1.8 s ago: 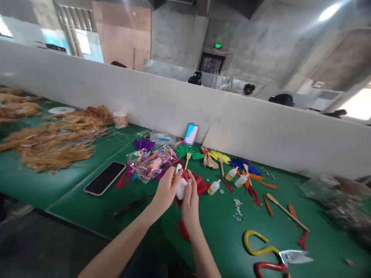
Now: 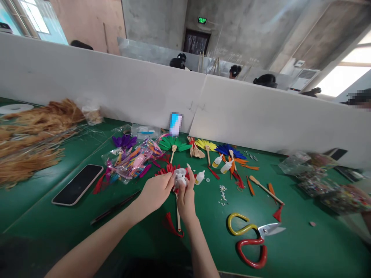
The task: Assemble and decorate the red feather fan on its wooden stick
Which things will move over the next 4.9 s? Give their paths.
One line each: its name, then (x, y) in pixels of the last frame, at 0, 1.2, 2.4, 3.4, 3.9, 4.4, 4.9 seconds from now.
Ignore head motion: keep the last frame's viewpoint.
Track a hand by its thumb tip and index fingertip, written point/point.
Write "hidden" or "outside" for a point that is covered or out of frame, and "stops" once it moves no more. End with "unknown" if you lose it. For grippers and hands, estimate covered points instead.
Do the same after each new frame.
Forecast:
white earbud case: (180, 179) (176, 183) (175, 184) (176, 186) (176, 188) (179, 188) (182, 186)
left hand: (175, 177)/(171, 187) (173, 170)/(173, 174) (173, 175)/(170, 176) (170, 172)/(170, 175) (177, 178)/(182, 167) (181, 179)/(188, 167) (184, 179)/(191, 165)
right hand: (183, 181)/(189, 168) (185, 180)/(187, 168) (186, 179)/(184, 169) (186, 182)/(188, 170) (185, 184)/(187, 171) (186, 188)/(189, 173) (188, 187)/(193, 171)

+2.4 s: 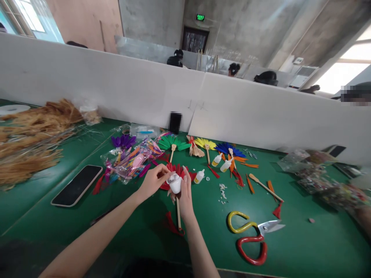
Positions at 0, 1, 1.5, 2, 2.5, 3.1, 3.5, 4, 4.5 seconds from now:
white earbud case: (175, 184) (175, 186) (176, 188) (179, 188) (181, 186) (184, 184) (176, 192) (171, 192) (170, 196)
white earbud: hidden hidden hidden hidden hidden (150, 234) (154, 223) (160, 207) (167, 189)
left hand: (173, 174)/(169, 176) (169, 172)/(170, 175) (176, 177)/(181, 167) (180, 179)/(188, 166) (183, 179)/(190, 165) (156, 187)/(154, 184) (154, 234)/(153, 224) (147, 218)/(144, 223) (168, 186)/(175, 177)
right hand: (186, 178)/(184, 169) (186, 181)/(187, 169) (185, 183)/(187, 171) (186, 187)/(189, 172) (188, 186)/(192, 170) (193, 184)/(195, 173) (186, 190)/(187, 178) (183, 189)/(182, 176) (182, 192)/(181, 177)

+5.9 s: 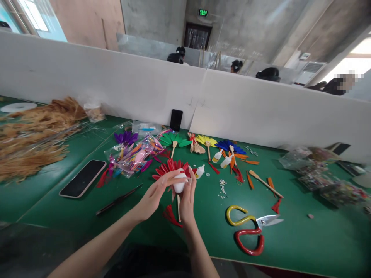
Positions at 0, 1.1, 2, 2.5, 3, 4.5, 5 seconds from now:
white earbud case: (180, 183) hidden (105, 152) stops
red feather fan with wooden stick and tassel: (174, 175) (173, 183) (168, 198) (155, 209) (169, 188) hidden (177, 172)
right hand: (191, 181)/(191, 169) (174, 196)/(180, 197) (165, 206)/(167, 197) (155, 264)/(152, 260) (174, 189)/(163, 185) unknown

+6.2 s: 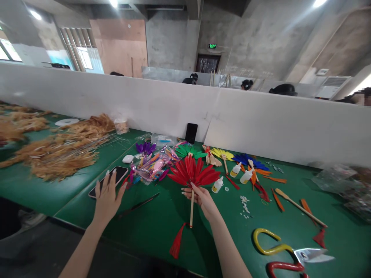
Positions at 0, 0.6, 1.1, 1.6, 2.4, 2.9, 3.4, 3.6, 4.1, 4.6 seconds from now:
red feather fan with wooden stick and tassel: (193, 180) (196, 178) (194, 171) (196, 168) (193, 174) stops
left hand: (124, 186)/(119, 173) (174, 175)/(174, 187) (175, 163)/(172, 180) (178, 160)/(173, 171) (201, 156)/(201, 155) (200, 155)/(201, 156) (201, 157)/(197, 159) stops
right hand: (192, 183)/(187, 188) (195, 181)/(191, 183) (193, 173)/(190, 177) (194, 169)/(192, 173) (188, 175)/(186, 179) stops

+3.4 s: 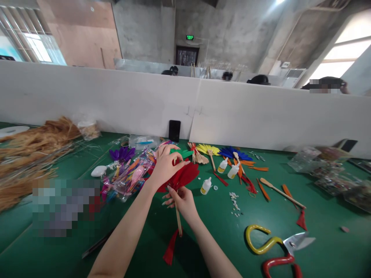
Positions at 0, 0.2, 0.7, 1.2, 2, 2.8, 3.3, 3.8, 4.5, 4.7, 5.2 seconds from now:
left hand: (185, 161)/(181, 163) (184, 162)/(181, 165) (185, 164)/(181, 166) (182, 163)/(180, 166) (185, 165)/(181, 165) (184, 165)/(184, 164) (183, 164)/(183, 162) (179, 160)/(180, 160) (176, 153)/(180, 153) (178, 155)/(181, 154) (179, 163)/(183, 164)

